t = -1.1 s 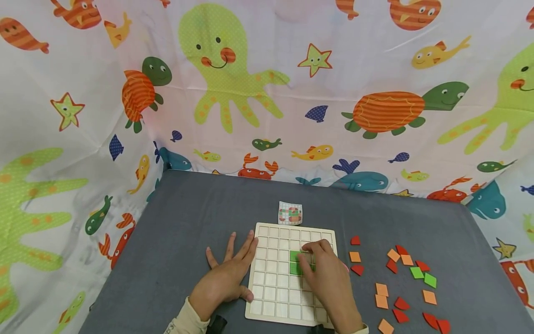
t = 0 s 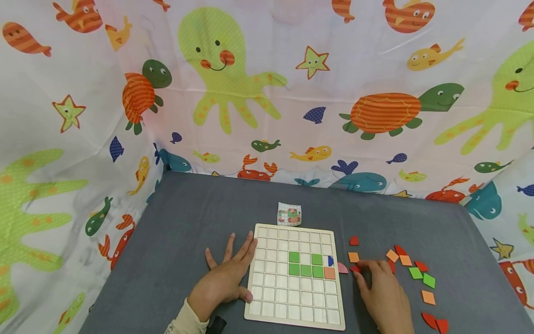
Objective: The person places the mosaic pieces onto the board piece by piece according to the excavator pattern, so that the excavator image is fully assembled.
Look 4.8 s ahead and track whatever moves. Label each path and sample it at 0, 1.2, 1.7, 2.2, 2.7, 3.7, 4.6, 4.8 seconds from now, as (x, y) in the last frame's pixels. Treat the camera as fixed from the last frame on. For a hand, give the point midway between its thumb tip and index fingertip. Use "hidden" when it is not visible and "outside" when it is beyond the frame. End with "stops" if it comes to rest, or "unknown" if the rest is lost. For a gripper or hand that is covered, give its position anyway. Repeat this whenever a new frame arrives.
red quarter-circle tile: (355, 269) (325, 257) (307, 255) stops
right hand: (356, 269) (326, 255) (307, 255) (305, 257) (304, 258) (308, 256) (340, 243) (347, 241)

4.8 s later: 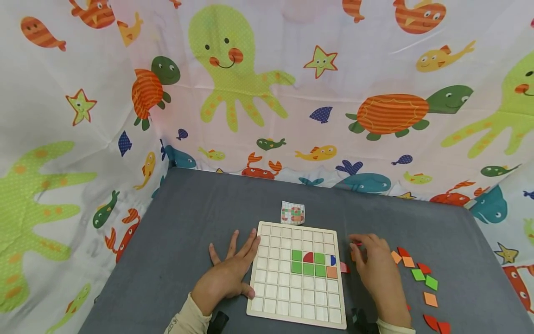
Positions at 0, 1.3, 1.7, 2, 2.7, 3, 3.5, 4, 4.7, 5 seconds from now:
red quarter-circle tile: hidden (356, 240) (319, 255) (304, 268) (297, 281) stops
right hand: (350, 241) (358, 241) (322, 255) (306, 267) (299, 281) (299, 282) (294, 284) (320, 265) (382, 282) (378, 287)

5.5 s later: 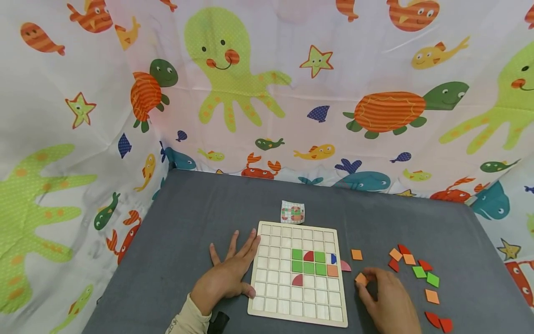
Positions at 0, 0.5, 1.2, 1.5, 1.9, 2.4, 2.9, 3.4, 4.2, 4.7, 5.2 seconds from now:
orange square tile: (361, 279) (316, 280) (309, 280) stops
orange square tile: (383, 299) (383, 299) (383, 299) (383, 299) (383, 299) (383, 299) (383, 298) (382, 298) (337, 284) (323, 283) (321, 282)
right hand: (360, 278) (314, 282) (306, 282) (307, 284) (311, 280) (349, 282) (375, 297) (377, 299) (335, 284) (321, 284) (319, 284)

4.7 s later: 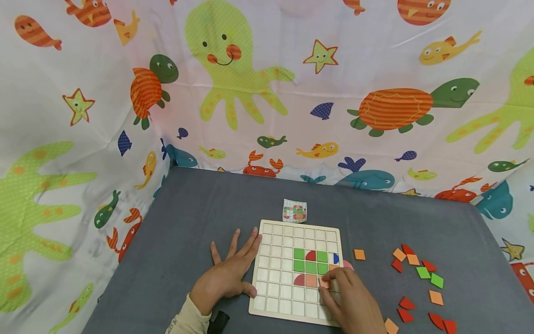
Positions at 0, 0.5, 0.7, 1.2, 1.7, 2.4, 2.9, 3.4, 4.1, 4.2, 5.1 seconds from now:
red quarter-circle tile: (348, 265) (348, 265) (348, 265) (348, 265) (347, 266) (348, 267) (350, 278) (347, 283) (336, 285) stops
right hand: (323, 284) (321, 284) (321, 284) (321, 282) (342, 270) (346, 268) (349, 279) (345, 284) (333, 287) stops

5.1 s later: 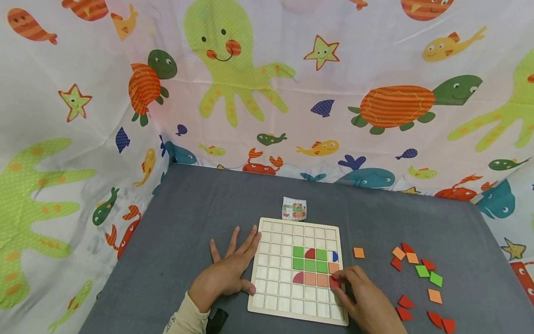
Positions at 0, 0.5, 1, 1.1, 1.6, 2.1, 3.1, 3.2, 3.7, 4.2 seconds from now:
red quarter-circle tile: (396, 264) (396, 264) (396, 264) (396, 264) (395, 263) (381, 262) (343, 263) (331, 268) (303, 287) (298, 289)
right hand: (331, 283) (339, 279) (374, 270) (381, 269) (396, 265) (380, 261) (342, 264) (331, 269) (303, 293) (298, 295)

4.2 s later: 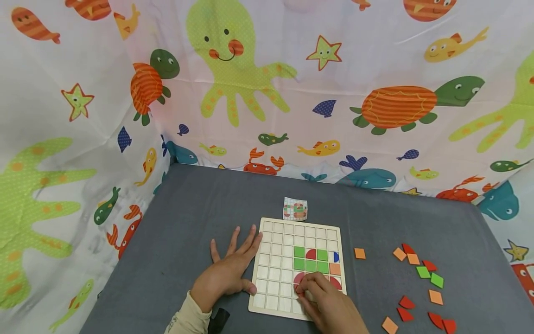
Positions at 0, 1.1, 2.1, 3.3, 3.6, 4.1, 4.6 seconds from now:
orange square tile: (360, 253) (360, 253) (360, 253) (359, 253) (358, 255) (352, 263) (325, 285)
right hand: (299, 295) (299, 296) (303, 290) (361, 256) (359, 256) (352, 263) (325, 286)

